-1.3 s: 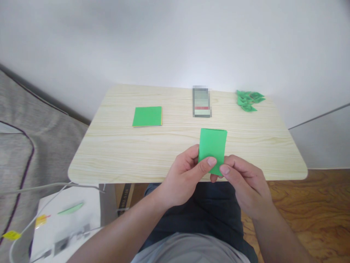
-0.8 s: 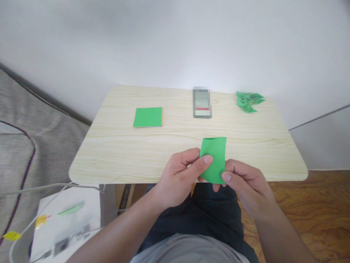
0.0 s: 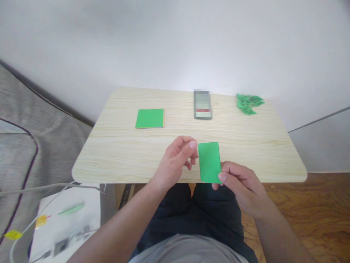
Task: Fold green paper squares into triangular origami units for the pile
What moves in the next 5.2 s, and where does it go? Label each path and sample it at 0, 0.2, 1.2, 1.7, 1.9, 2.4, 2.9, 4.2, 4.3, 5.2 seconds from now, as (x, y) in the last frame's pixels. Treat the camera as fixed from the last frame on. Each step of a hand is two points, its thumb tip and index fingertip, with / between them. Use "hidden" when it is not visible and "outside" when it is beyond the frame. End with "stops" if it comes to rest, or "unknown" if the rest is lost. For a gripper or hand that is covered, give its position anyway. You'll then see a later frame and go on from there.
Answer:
folded green paper sheet: (210, 162) (209, 166) (210, 146) (207, 143) (207, 143) (206, 144) (208, 148) (205, 160) stops
left hand: (196, 142)/(196, 145) (201, 150)/(196, 159) (211, 151)/(203, 157) (209, 149)/(201, 157) (209, 150)/(203, 156) (202, 153)/(197, 162) (199, 161)/(207, 161) (201, 167)/(201, 167) (200, 167)/(201, 166) (203, 164)/(204, 161)
right hand: (219, 175)/(218, 187) (219, 176)/(220, 189) (213, 155)/(208, 158) (213, 149)/(211, 156) (211, 149)/(209, 154) (207, 152)/(207, 156) (212, 153)/(214, 158) (214, 162)/(213, 165) (212, 161)/(213, 164) (210, 159)/(213, 163)

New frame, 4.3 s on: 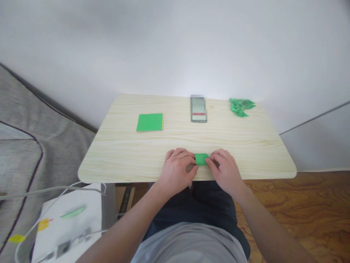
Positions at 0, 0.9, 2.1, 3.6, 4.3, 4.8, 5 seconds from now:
folded green paper sheet: (201, 159) (200, 159) (199, 159) (198, 160) (197, 165) (202, 167) (201, 154)
left hand: (196, 166)/(197, 165) (199, 163)/(200, 160) (199, 163)/(200, 159) (193, 167)/(199, 160) (195, 177)/(200, 169) (196, 169)/(198, 169) (197, 153)/(196, 156)
right hand: (208, 160)/(208, 163) (206, 158)/(208, 162) (205, 158)/(207, 156) (204, 161)/(201, 153) (202, 165)/(197, 157) (210, 163)/(203, 161) (209, 157)/(203, 157)

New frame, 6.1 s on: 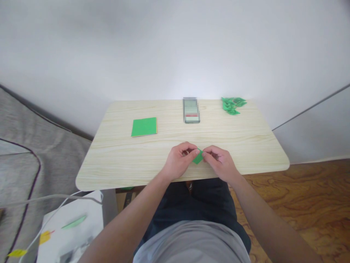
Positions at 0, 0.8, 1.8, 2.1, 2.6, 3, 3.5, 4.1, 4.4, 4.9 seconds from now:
left hand: (200, 151)/(199, 153) (196, 147)/(196, 152) (197, 148)/(199, 147) (197, 149)/(199, 147) (196, 148)/(198, 151) (196, 148)/(198, 152) (199, 153)/(199, 153) (199, 153)/(197, 158) (199, 152)/(198, 156) (196, 143)/(196, 147)
right hand: (203, 154)/(201, 156) (205, 154)/(202, 154) (205, 154)/(202, 159) (205, 155)/(202, 160) (205, 155)/(201, 160) (204, 156)/(201, 158) (205, 154)/(204, 161) (202, 156)/(202, 159) (203, 153)/(203, 158) (199, 143)/(199, 147)

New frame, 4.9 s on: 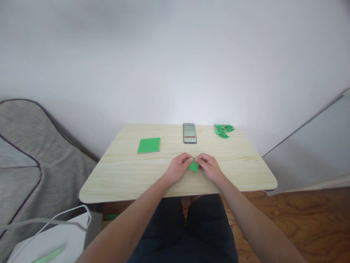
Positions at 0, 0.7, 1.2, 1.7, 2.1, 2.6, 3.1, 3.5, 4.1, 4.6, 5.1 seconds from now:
folded green paper sheet: (194, 166) (190, 150) (195, 150) (196, 157) (196, 157) (195, 156) (195, 157) (193, 158) (192, 168) stops
left hand: (193, 159)/(193, 163) (188, 147)/(187, 150) (191, 150)/(190, 152) (193, 157)/(192, 158) (193, 157)/(193, 159) (194, 157)/(193, 155) (192, 157)/(193, 155) (188, 160)/(193, 153) (186, 176)/(193, 175) stops
right hand: (195, 159)/(196, 163) (195, 150)/(194, 155) (196, 151)/(198, 152) (199, 159)/(195, 158) (198, 160)/(196, 158) (199, 158)/(197, 157) (198, 162)/(196, 155) (199, 166)/(195, 165) (199, 175)/(196, 175) (197, 170)/(197, 170) (196, 169)/(197, 170)

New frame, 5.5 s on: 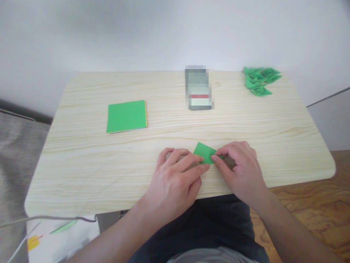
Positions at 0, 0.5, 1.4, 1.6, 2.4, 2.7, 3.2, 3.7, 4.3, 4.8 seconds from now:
folded green paper sheet: (204, 154) (204, 154) (204, 156) (204, 156) (206, 163) (208, 166) (209, 162) (211, 159) stops
left hand: (200, 174)/(212, 169) (200, 173)/(213, 169) (202, 181)/(212, 171) (203, 182)/(212, 171) (214, 192)/(218, 177) (203, 185)/(211, 171) (204, 175)/(210, 172) (205, 164)/(204, 164) (204, 162)/(201, 163) (200, 161)/(202, 159)
right hand: (215, 157)/(217, 157) (215, 156)/(218, 158) (214, 154)/(222, 147) (220, 153)/(226, 145) (212, 163)/(214, 153) (215, 167)/(215, 154) (215, 164)/(213, 153) (217, 166)/(214, 165) (214, 165)/(216, 166) (215, 166)/(210, 159)

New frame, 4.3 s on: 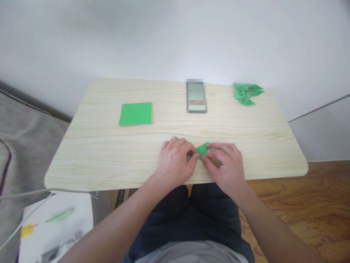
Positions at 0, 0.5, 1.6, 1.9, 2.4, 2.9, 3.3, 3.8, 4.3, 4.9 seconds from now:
folded green paper sheet: (201, 151) (200, 151) (203, 177) (209, 186) (196, 107) outside outside outside outside outside
left hand: (196, 154)/(194, 155) (193, 154)/(194, 152) (197, 192)/(202, 182) (200, 191)/(207, 189) (202, 89)/(196, 95) outside (186, 0)/outside (199, 2)/outside outside outside
right hand: (205, 157)/(206, 158) (205, 158)/(201, 152) (210, 184)/(201, 177) (218, 186)/(210, 184) (201, 109)/(197, 121) outside (205, 17)/outside (216, 14)/outside (215, 2)/outside (220, 8)/outside

